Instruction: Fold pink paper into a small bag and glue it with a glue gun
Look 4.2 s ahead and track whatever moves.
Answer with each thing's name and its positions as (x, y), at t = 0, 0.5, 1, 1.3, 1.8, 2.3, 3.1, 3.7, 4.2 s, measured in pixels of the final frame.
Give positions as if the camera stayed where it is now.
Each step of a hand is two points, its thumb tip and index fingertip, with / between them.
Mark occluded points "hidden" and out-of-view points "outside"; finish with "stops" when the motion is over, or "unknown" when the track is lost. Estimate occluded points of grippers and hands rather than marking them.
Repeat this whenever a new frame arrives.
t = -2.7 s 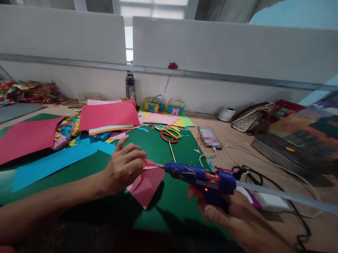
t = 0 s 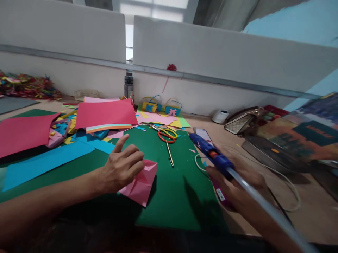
folded pink paper bag: (142, 183) (143, 185) (144, 197) (144, 196) (142, 193) (144, 192) (143, 192) (143, 183) (152, 168)
blue hot glue gun: (212, 155) (185, 157) (189, 160) stops
left hand: (142, 160)/(141, 167) (148, 163)/(143, 168) (148, 168)/(146, 173) (149, 167)/(146, 163) (149, 165)/(147, 171) (148, 167)/(147, 176) (149, 167)/(147, 175) (143, 153)/(147, 153) (139, 135)/(145, 139)
right hand: (208, 163)/(207, 144) (202, 164)/(189, 150) (156, 176)/(156, 174) (153, 168)/(154, 174) (153, 166)/(154, 171) (151, 168)/(151, 174) (151, 168)/(153, 174) (158, 158)/(159, 164) (171, 143)/(171, 151)

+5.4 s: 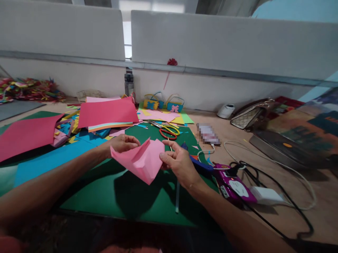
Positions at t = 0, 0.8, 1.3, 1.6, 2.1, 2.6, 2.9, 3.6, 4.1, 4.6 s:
folded pink paper bag: (142, 159) (143, 164) (142, 164) (140, 165) (138, 163) (151, 161) (151, 162) (152, 163) (149, 161) (145, 165)
right hand: (159, 152)/(160, 142) (160, 159)/(159, 147) (156, 169)/(148, 166) (155, 166)/(152, 171) (155, 169)/(149, 175) (155, 166)/(153, 172) (156, 167)/(153, 175) (169, 176)/(164, 171) (165, 173)/(158, 167) (167, 182)/(164, 188)

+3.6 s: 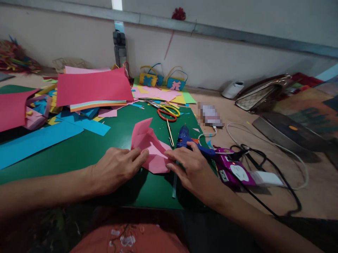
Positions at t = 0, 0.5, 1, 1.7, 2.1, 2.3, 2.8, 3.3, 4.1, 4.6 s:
folded pink paper bag: (149, 148) (146, 146) (141, 150) (141, 150) (141, 151) (141, 151) (140, 151) (141, 151) (141, 151) (139, 149)
blue hot glue gun: (187, 140) (187, 140) (187, 140) (187, 141) (206, 140) (209, 156) (186, 176) (176, 174) (185, 183) hidden
left hand: (133, 159)/(147, 153) (125, 157)/(135, 155) (134, 169)/(139, 169) (128, 169)/(134, 168) (130, 169)/(134, 169) (130, 170)/(133, 171) (132, 171)/(134, 171) (132, 171)/(134, 171) (132, 171)/(134, 171) (134, 172)/(144, 166)
right hand: (168, 162)/(163, 156) (163, 158)/(156, 152) (165, 169)/(162, 174) (206, 153)/(192, 140) (203, 152)/(201, 152) (207, 173)/(204, 185) (190, 192)/(179, 176) (182, 189)/(169, 164) (194, 197)/(180, 169) unknown

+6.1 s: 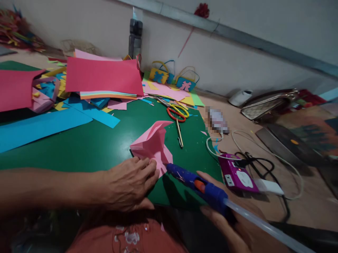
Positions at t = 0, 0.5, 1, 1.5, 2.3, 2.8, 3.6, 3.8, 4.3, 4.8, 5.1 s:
blue hot glue gun: (201, 187) (188, 172) (186, 170) (190, 177) (236, 155) (197, 141) (200, 143) stops
left hand: (156, 208)/(158, 172) (157, 206)/(151, 175) (157, 203)/(150, 175) (157, 202)/(151, 175) (155, 197)/(149, 176) (153, 185)/(150, 174) (153, 186)/(150, 173) (153, 187)/(149, 174) (153, 187)/(149, 174) stops
right hand: (207, 201)/(193, 173) (198, 186)/(186, 163) (193, 186)/(188, 164) (202, 193)/(193, 165) (236, 170)/(230, 145) (217, 148)/(201, 135) (180, 164)/(162, 149) (175, 163)/(163, 152) (168, 169)/(162, 162) (167, 166)/(163, 163) (178, 171)/(163, 160)

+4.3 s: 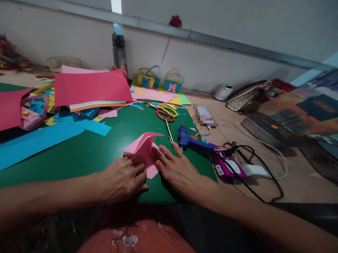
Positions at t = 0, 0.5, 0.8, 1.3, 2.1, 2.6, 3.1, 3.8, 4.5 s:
folded pink paper bag: (144, 154) (144, 154) (144, 153) (144, 152) (145, 152) (144, 151) (144, 153) (145, 151) (142, 146)
left hand: (148, 186)/(144, 175) (147, 186)/(143, 176) (147, 184)/(144, 175) (147, 185)/(144, 177) (147, 189)/(147, 175) (148, 186)/(150, 172) (147, 189)/(145, 181) (148, 189)/(144, 182) (132, 139)/(128, 146)
right hand: (162, 167)/(156, 162) (160, 165)/(158, 163) (171, 168)/(156, 159) (167, 176)/(152, 164) (167, 167)/(156, 158) (159, 178)/(152, 165) (157, 174)/(150, 167) (157, 180)/(149, 167) (155, 161)/(152, 161)

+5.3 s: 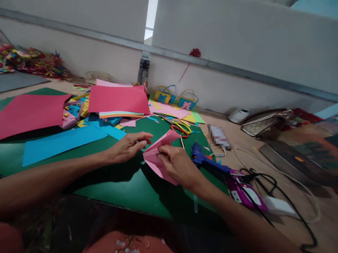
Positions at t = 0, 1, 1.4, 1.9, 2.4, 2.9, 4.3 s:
folded pink paper bag: (160, 156) (161, 149) (170, 151) (172, 156) (174, 160) (175, 165) (168, 166)
left hand: (147, 142)/(154, 138) (160, 153)/(158, 156) (166, 155)/(162, 156) (170, 165)/(163, 167) (173, 159)/(165, 173) (174, 164)/(157, 173) (178, 182)/(171, 182)
right hand: (160, 154)/(159, 161) (167, 145)/(165, 148) (192, 144)/(187, 131) (181, 152)/(181, 133) (189, 153)/(190, 130) (193, 163)/(209, 141) (180, 159)/(181, 137)

